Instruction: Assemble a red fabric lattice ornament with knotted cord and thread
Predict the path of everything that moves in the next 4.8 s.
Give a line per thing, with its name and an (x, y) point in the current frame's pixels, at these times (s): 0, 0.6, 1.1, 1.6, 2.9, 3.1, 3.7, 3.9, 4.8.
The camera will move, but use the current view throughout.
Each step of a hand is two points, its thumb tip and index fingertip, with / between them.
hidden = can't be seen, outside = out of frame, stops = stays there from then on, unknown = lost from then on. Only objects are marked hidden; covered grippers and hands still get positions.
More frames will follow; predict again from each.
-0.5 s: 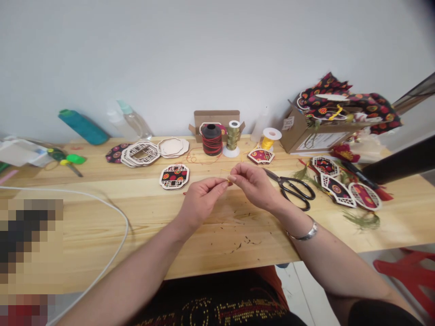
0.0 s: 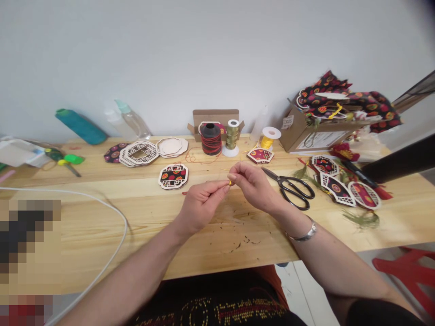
left hand: (229, 188)/(236, 182) (226, 183)/(226, 184) (226, 185)/(232, 182) (227, 183)/(230, 189) (229, 183)/(234, 185) (228, 184)/(233, 187) (226, 183)/(233, 185) (223, 180)/(230, 186) (225, 175)/(229, 182)

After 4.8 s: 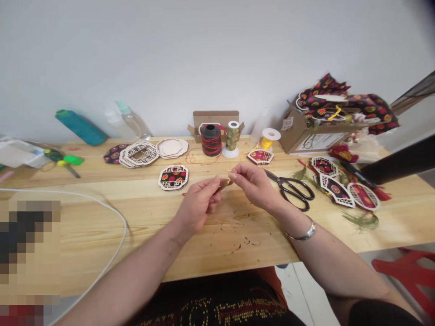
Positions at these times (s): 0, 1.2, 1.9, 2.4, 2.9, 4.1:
olive and red tassel with yellow cord loop: (225, 185) (211, 172) (197, 167) (189, 164) (174, 156) (180, 160)
thin gold thread: hidden (224, 185) (216, 168) (220, 161) (207, 155) (219, 210)
left hand: (225, 176)/(229, 183) (210, 171)/(214, 181) (198, 169)/(205, 177) (192, 165)/(198, 173) (178, 159)/(183, 164) (183, 159)/(188, 167)
right hand: (229, 174)/(233, 181) (217, 171)/(221, 179) (217, 138)/(213, 143) (219, 118)/(213, 128) (224, 94)/(218, 104) (276, 260)/(248, 243)

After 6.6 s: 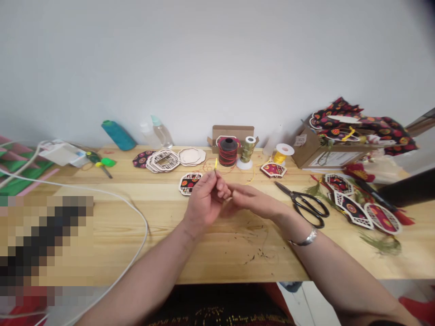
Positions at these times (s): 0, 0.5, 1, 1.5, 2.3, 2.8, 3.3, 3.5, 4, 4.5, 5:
olive and red tassel with yellow cord loop: (215, 171) (213, 173) (236, 182) (229, 182) (217, 186) (224, 186) (225, 188) (226, 188) (225, 188) (223, 189) (226, 187)
thin gold thread: (235, 201) (249, 181) (239, 187) (235, 193) (236, 187) (240, 200) (242, 189) (243, 186) (238, 198) (236, 198) (248, 174)
left hand: (219, 170)/(219, 177) (215, 171)/(218, 175) (238, 185)/(244, 189) (232, 179)/(235, 184) (213, 172)/(218, 174) (224, 174)/(227, 179) (227, 176)/(231, 180) (230, 178)/(234, 182) (228, 178)/(232, 182) (221, 176)/(225, 178) (228, 178)/(228, 185)
right hand: (232, 198)/(215, 197) (267, 175)/(265, 184) (236, 180)/(236, 183) (254, 168)/(228, 162) (240, 187)/(239, 189) (241, 196)/(243, 199) (243, 188)/(245, 192) (249, 184)/(250, 189) (238, 200)/(242, 205) (238, 204)/(240, 208) (252, 172)/(252, 178)

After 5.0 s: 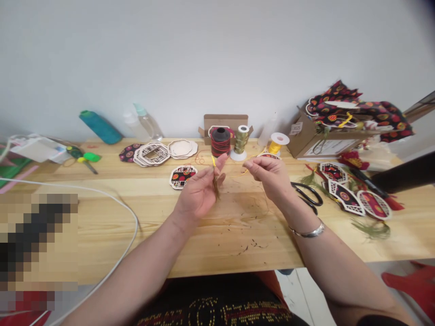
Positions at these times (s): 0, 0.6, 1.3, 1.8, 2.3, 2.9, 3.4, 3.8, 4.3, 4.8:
thin gold thread: (239, 166) (244, 170) (244, 167) (225, 185) (228, 182) (227, 183) (226, 181) (227, 180) (229, 182) (231, 183)
left hand: (218, 170)/(218, 178) (215, 170)/(222, 169) (224, 172)/(227, 175) (227, 174)/(229, 174) (226, 174)/(227, 176) (223, 174)/(227, 176) (222, 174)/(225, 176) (220, 173)/(223, 173) (214, 170)/(218, 169) (215, 171)/(220, 168)
right hand: (244, 163)/(244, 169) (252, 167)/(249, 174) (248, 165)/(244, 162) (224, 185)/(225, 188) (232, 185)/(229, 189) (231, 187)/(230, 191) (229, 185)/(229, 190) (232, 184)/(234, 188) (245, 181)/(246, 185) (234, 180)/(230, 157)

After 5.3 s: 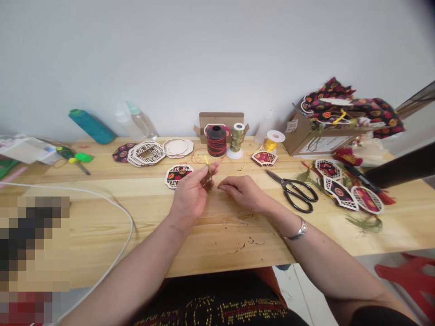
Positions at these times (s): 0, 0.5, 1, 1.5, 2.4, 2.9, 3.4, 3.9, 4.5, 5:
olive and red tassel with yellow cord loop: (208, 177) (210, 177) (219, 178) (218, 178) (214, 178) (215, 179) (215, 180) (211, 175) (215, 174) (225, 179)
thin gold thread: (217, 187) (225, 177) (223, 182) (225, 180) (222, 181) (222, 185) (219, 190) (224, 197) (244, 165) (230, 172)
left hand: (209, 166)/(213, 167) (214, 167)/(216, 169) (223, 172)/(226, 175) (221, 173)/(224, 173) (215, 170)/(219, 170) (215, 169)/(221, 169) (217, 170)/(223, 171) (214, 168)/(218, 170) (218, 170)/(222, 173) (227, 176)/(228, 185)
right hand: (222, 186)/(218, 193) (230, 180)/(223, 177) (220, 181)/(217, 184) (229, 180)/(230, 184) (223, 181)/(224, 185) (218, 190)/(226, 195) (215, 195)/(225, 202) (230, 201)/(230, 208) (263, 151)/(259, 160) (232, 170)/(230, 170)

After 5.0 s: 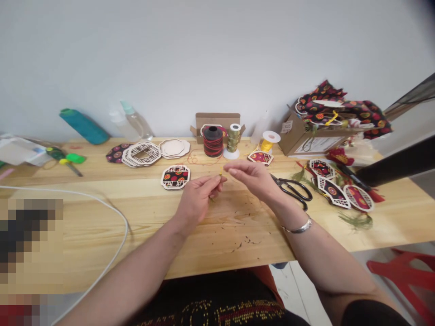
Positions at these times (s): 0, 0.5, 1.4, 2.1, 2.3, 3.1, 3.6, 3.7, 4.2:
olive and red tassel with yellow cord loop: (222, 179) (227, 184) (227, 181) (227, 179) (227, 179) (222, 180) (226, 186) (229, 189) (229, 183)
thin gold thread: (226, 172) hidden hidden hidden hidden (229, 177) (227, 181) (227, 183) hidden
left hand: (223, 176)/(225, 185) (229, 183)/(231, 192) (230, 180)/(233, 186) (229, 180)/(231, 185) (228, 182)/(231, 186) (225, 178)/(225, 186) (228, 184)/(229, 193) (231, 188)/(230, 202) (230, 183)/(232, 192)
right hand: (229, 170)/(226, 170) (224, 179)/(227, 182) (224, 173)/(229, 180) (224, 175)/(226, 180) (224, 175)/(227, 183) (229, 176)/(231, 179) (230, 177)/(225, 182) (230, 177)/(226, 183) (227, 179)/(228, 180)

